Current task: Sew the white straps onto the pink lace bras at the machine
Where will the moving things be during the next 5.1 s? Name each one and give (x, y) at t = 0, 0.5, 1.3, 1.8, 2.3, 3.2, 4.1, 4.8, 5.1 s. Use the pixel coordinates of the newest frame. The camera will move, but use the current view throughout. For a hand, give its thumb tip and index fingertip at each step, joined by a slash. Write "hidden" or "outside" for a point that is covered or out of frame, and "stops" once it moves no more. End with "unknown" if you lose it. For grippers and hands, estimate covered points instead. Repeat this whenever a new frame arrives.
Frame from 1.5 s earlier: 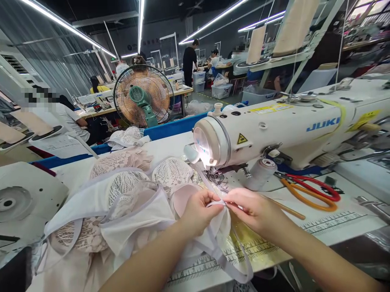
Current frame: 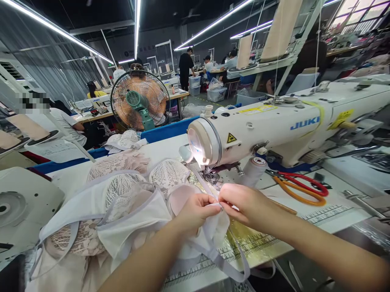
red and orange handled scissors: (289, 182) (289, 182) (289, 182) (301, 182) (291, 196) (269, 226) (268, 224) (273, 226) (269, 225)
left hand: (225, 209)/(219, 209) (225, 209)/(218, 210) (224, 204)/(217, 206) (224, 207)/(217, 208) (225, 209)/(219, 211) (227, 214)/(222, 215) stops
right hand: (222, 201)/(228, 209) (221, 200)/(226, 208) (288, 189)/(280, 189) (304, 188)/(313, 189) unknown

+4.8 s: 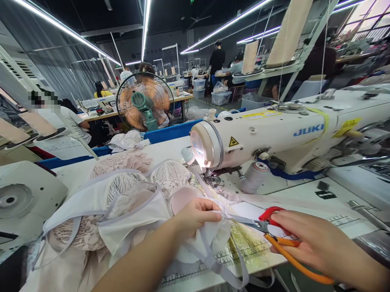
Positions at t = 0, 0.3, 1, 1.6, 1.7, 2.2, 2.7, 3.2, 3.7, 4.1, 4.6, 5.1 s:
red and orange handled scissors: (273, 232) (269, 230) (269, 230) (269, 229) (268, 229) (266, 227) (274, 231) (266, 227) (265, 225) (264, 225) (282, 206) (297, 190)
left hand: (226, 217)/(221, 218) (226, 219)/(222, 219) (226, 220)/(222, 220) (227, 221)/(221, 221) (227, 222)/(222, 221) (226, 222)/(221, 221) (226, 218)/(221, 218) (223, 213)/(218, 215) (225, 216)/(221, 217) (225, 216)/(220, 217) (224, 215)/(218, 214) (226, 214)/(217, 211)
right hand: (269, 240)/(265, 224) (265, 239)/(262, 225) (264, 237)/(264, 226) (266, 238)/(265, 225) (266, 237)/(263, 224) (263, 234)/(263, 224) (261, 248)/(265, 231) (260, 242)/(260, 221) (260, 233)/(260, 219) (259, 234)/(262, 220) unknown

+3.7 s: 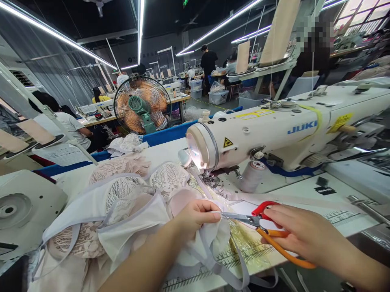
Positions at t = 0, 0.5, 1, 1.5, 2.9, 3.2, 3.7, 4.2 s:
pink lace bra with white straps: (212, 234) (212, 234) (211, 233) (211, 232) (216, 229) (216, 227) (209, 223) (209, 222)
red and orange handled scissors: (264, 225) (264, 225) (282, 204) (296, 188) (303, 189) stops
left hand: (223, 217)/(219, 218) (223, 218)/(219, 219) (223, 216)/(217, 216) (224, 216)/(216, 213) (217, 210)/(216, 210) (216, 209)/(214, 209) (211, 205)/(207, 203) (219, 203)/(212, 205)

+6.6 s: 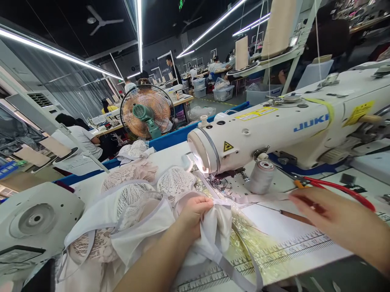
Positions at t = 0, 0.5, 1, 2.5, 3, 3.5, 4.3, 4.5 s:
pink lace bra with white straps: (211, 227) (213, 234) (215, 235) (214, 234) (213, 234) (216, 235) stops
red and orange handled scissors: (317, 187) (306, 211) (291, 241) (272, 231) (286, 212) (304, 189) stops
left hand: (216, 203)/(212, 207) (221, 210)/(215, 212) (226, 215)/(220, 217) (223, 213)/(218, 214) (222, 215)/(218, 211) (226, 215)/(215, 208) (229, 215)/(224, 215) (227, 214)/(222, 215)

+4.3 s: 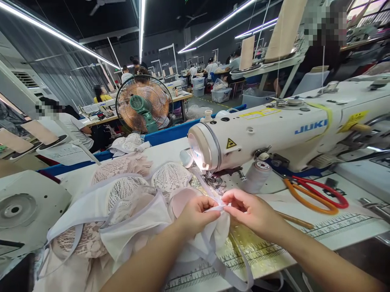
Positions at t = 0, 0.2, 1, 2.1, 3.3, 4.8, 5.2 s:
wooden-handled awl: (291, 219) (291, 219) (270, 235) (243, 235) stops
right hand: (224, 205)/(221, 204) (238, 203)/(234, 202) (274, 240)/(267, 237) (244, 235)/(245, 246) (245, 236)/(246, 247) (246, 237)/(245, 247) (244, 234)/(244, 245)

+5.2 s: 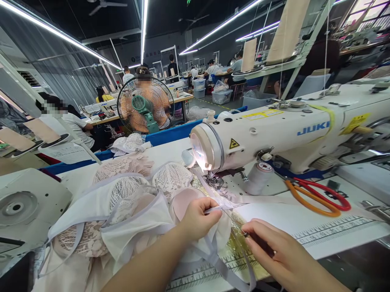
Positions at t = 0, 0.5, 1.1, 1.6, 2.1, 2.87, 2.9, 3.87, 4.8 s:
wooden-handled awl: (246, 234) (248, 236) (247, 236) (245, 235) (251, 237) (232, 214) (232, 215) (232, 215) (274, 187)
left hand: (222, 212)/(217, 217) (223, 212)/(217, 216) (222, 212)/(217, 215) (221, 213)/(217, 216) (221, 213)/(216, 216) (224, 214)/(223, 219) (225, 214)/(223, 219) (221, 210)/(223, 212) (214, 201)/(213, 201)
right hand: (246, 235)/(247, 246) (248, 238)/(249, 248) (248, 237)/(248, 248) (246, 238)/(242, 241) (253, 240)/(249, 244) (230, 214)/(225, 215) (230, 215)/(225, 215) (227, 214)/(224, 218) unknown

